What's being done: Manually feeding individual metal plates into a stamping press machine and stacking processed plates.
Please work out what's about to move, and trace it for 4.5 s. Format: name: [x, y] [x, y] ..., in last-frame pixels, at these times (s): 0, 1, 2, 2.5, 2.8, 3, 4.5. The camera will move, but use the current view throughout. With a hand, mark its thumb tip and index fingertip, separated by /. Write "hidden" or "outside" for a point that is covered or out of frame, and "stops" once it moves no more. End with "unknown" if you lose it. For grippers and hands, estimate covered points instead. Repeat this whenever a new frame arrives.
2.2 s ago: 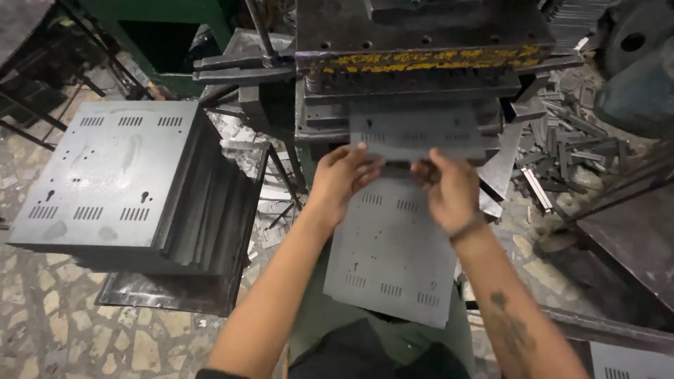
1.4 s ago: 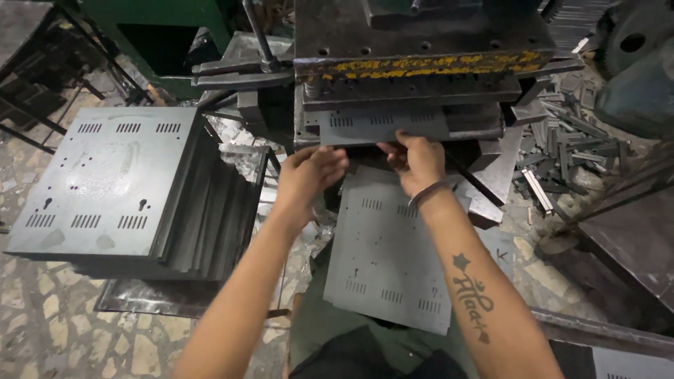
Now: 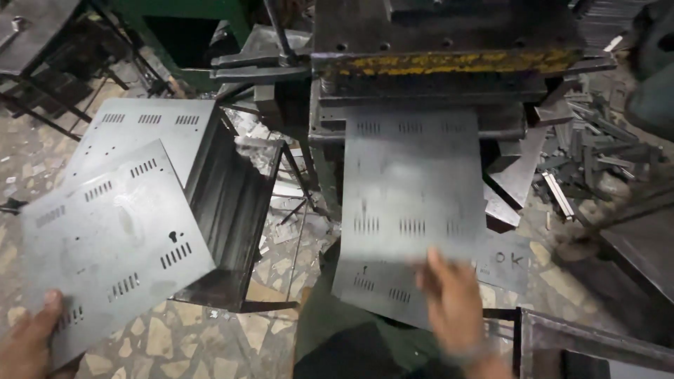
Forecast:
gray slotted metal plate: [413, 184] [407, 248] [407, 248] [407, 248] [407, 248] [407, 248] hidden
gray slotted metal plate: [114, 247] [442, 119] [411, 117] [407, 120] [408, 122] [404, 125] [376, 253]
gray slotted metal plate: [142, 137] [142, 137] [142, 137] [143, 173] [148, 179] [94, 155] [101, 188]
left hand: [50, 294]/[75, 322] [386, 134]/[380, 138] [165, 88]/[185, 92] [99, 205]/[38, 211] [74, 248]/[90, 258] outside/[10, 238] outside/[4, 274]
right hand: [432, 258]/[420, 267] [458, 130]/[452, 135] [427, 132]/[423, 137] [424, 128]/[420, 134] [422, 127]/[421, 131] [422, 140]/[414, 144] [411, 288]/[397, 295]

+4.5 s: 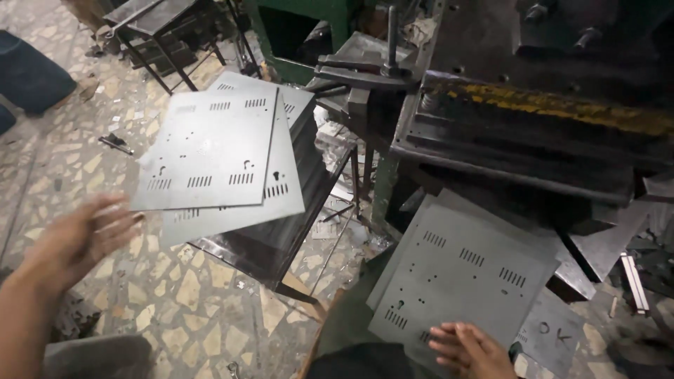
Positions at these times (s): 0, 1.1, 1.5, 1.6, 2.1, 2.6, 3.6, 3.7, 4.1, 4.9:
gray slotted metal plate: [211, 147] [220, 156] [225, 154] [224, 154] [224, 154] [219, 154] [476, 247] [517, 224] [549, 164] [511, 155]
left hand: [106, 198]/[123, 198] [151, 206]/[151, 203] [172, 208]/[163, 194] [172, 207]/[163, 194] [173, 207]/[166, 196] [167, 209]/[164, 198] [405, 252]/[411, 256] [455, 223]/[455, 223] [485, 169]/[490, 173] [481, 194]/[484, 199]
right hand: [463, 327]/[444, 329] [448, 304]/[433, 310] [347, 243]/[327, 221] [331, 224]/[314, 204] [319, 208]/[303, 197] [313, 200]/[299, 189] [485, 354]/[493, 325] [535, 310]/[511, 308] [571, 180]/[563, 182] [534, 171]/[527, 180]

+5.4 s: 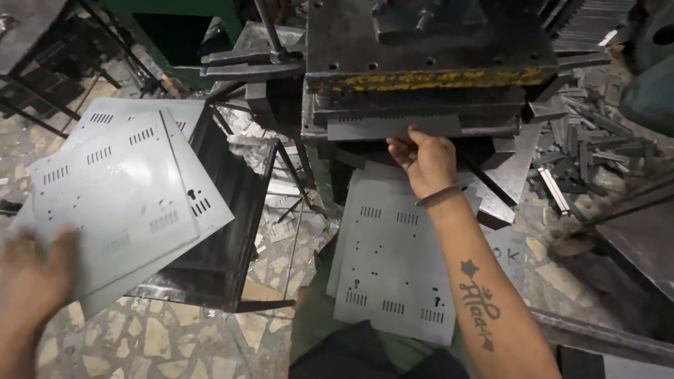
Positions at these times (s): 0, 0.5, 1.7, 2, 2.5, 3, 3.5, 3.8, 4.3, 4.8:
gray slotted metal plate: [393, 125] [400, 167] [396, 262] [396, 262] [396, 262] [396, 262] hidden hidden hidden hidden
gray slotted metal plate: [111, 200] [78, 258] [393, 119] [392, 119] [393, 123] [398, 129] [403, 266] stops
gray slotted metal plate: [204, 204] [204, 204] [204, 204] [204, 204] [137, 206] [133, 213] [409, 185] [419, 121] [399, 122] [392, 121]
left hand: [63, 235]/[49, 239] [46, 288]/[70, 289] [335, 144]/[345, 146] [277, 176]/[288, 172] [69, 281]/[58, 294] [106, 325]/[81, 292] [343, 219]/[344, 213] [363, 143]/[364, 147] [342, 140]/[351, 144] [135, 141]/[129, 138]
right hand: [415, 131]/[411, 132] [419, 243]/[394, 252] [407, 125]/[410, 128] [406, 126]/[407, 131] [409, 127]/[404, 131] [417, 166]/[407, 173] [429, 256]/[420, 251] [440, 132]/[438, 135] [416, 128]/[425, 132] [412, 127]/[414, 132]

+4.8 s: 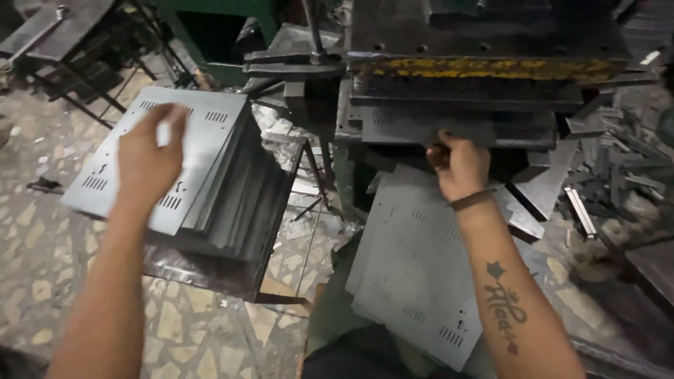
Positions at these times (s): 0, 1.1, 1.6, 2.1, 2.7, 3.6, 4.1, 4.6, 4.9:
gray slotted metal plate: [427, 124] [439, 270] [439, 270] [439, 270] [439, 270] hidden hidden hidden hidden
gray slotted metal plate: [153, 158] [289, 225] [461, 130] [446, 124] [436, 119] [400, 202] [365, 283] stops
gray slotted metal plate: hidden [158, 149] [158, 149] [158, 149] [158, 149] [158, 149] [192, 143] [171, 172] [146, 161]
left hand: [184, 119]/[177, 117] [209, 244]/[227, 251] [401, 146]/[403, 151] [382, 134]/[387, 138] [373, 135]/[379, 137] [146, 107]/[177, 123] [87, 156]/[80, 177] [87, 225]/[96, 241] [37, 243]/[58, 251]
right hand: [446, 132]/[447, 137] [421, 320]/[406, 319] [475, 157]/[472, 165] [458, 131]/[459, 135] [450, 134]/[450, 136] unknown

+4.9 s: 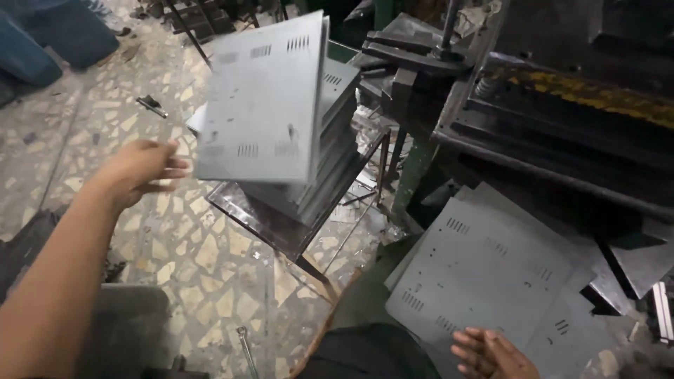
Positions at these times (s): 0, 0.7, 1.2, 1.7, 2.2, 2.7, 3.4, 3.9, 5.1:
gray slotted metal plate: [258, 105] [247, 125] [264, 126] [317, 157] [296, 91] [257, 141] [521, 222] [603, 180] [575, 159]
left hand: [172, 144]/[181, 157] [173, 142]/[175, 149] [170, 59]/[139, 50] [354, 141]/[313, 116] [303, 58]/[297, 27] [288, 144]/[259, 113] [419, 255]/[405, 221] [523, 182]/[514, 175] [503, 159]/[506, 163]
right hand: [493, 339]/[471, 335] [492, 321]/[470, 320] [453, 289]/[431, 291] [368, 201]/[361, 200] [478, 89]/[443, 60] [402, 237]/[385, 226] [561, 326]/[543, 308] [653, 229]/[652, 233] [619, 192]/[619, 195]

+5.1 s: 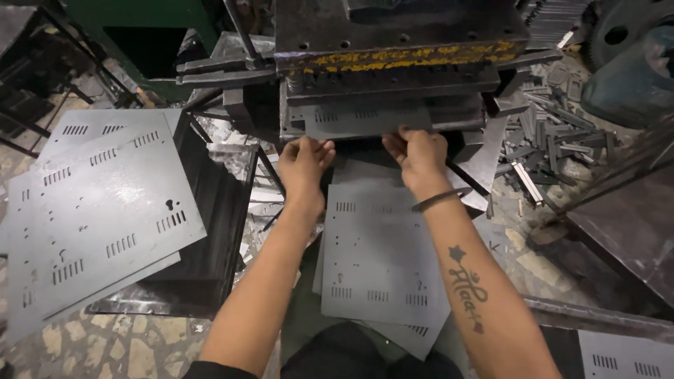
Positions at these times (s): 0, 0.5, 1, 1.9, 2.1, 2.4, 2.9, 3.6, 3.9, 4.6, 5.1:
gray slotted metal plate: [366, 115] [367, 114] [367, 116] [384, 213] [383, 245] [375, 249] stops
gray slotted metal plate: [111, 205] [111, 205] [111, 205] [105, 215] [56, 246] [143, 213] [395, 135] [379, 112] [365, 111] [367, 113] [367, 122]
left hand: [307, 141]/[313, 143] [312, 142]/[314, 142] [310, 142]/[312, 141] [89, 221]/[55, 237] [28, 249]/[10, 289] [48, 272]/[54, 262] [340, 156]/[340, 157] [316, 135]/[319, 136] [311, 136]/[314, 136] [311, 136]/[314, 137] [325, 143]/[321, 146]
right hand: [403, 126]/[408, 127] [403, 125]/[410, 129] [403, 125]/[411, 127] [391, 287]/[385, 287] [389, 315]/[376, 320] [366, 324]/[353, 312] [420, 169]/[413, 174] [389, 122]/[391, 126] [383, 123]/[386, 128] stops

